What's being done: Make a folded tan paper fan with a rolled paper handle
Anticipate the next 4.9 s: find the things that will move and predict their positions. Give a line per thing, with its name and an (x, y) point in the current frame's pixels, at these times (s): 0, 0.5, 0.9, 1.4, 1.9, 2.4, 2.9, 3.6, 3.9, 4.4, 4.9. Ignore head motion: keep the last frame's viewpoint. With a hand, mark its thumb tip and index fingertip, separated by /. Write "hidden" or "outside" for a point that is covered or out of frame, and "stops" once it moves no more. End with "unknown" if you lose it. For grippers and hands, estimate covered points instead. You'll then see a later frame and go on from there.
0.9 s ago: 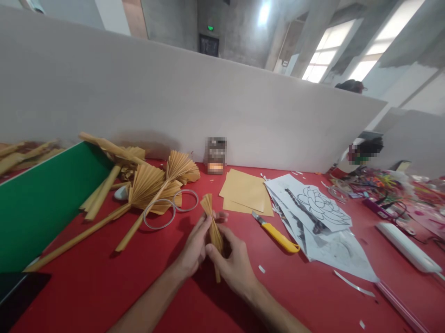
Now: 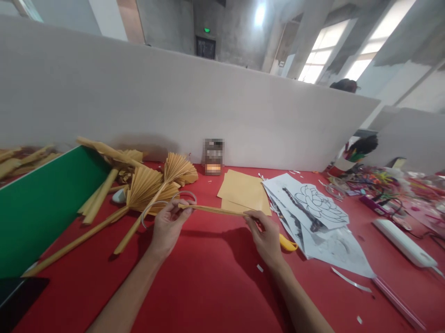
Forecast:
pleated tan paper strip: (214, 210) (211, 210) (213, 215) (196, 236) (195, 245) (193, 253) (192, 254) (193, 255) (196, 255) (196, 263) (195, 263)
yellow utility knife: (281, 240) (281, 240) (281, 240) (281, 240) (263, 230) (248, 241) (247, 241) (245, 239) stops
left hand: (192, 209)/(186, 207) (195, 209)/(186, 199) (195, 215)/(187, 213) (218, 245)/(237, 233) (217, 242)/(234, 230) (223, 242)/(232, 231) (223, 242)/(232, 230) (225, 240)/(232, 232) (228, 238)/(232, 234) (223, 239)/(232, 238) (227, 240)/(233, 241)
right hand: (248, 218)/(244, 216) (245, 220)/(242, 219) (242, 222)/(238, 222) (241, 233)/(233, 234) (264, 236)/(257, 229) (257, 253)/(249, 252) (257, 254)/(249, 252) unknown

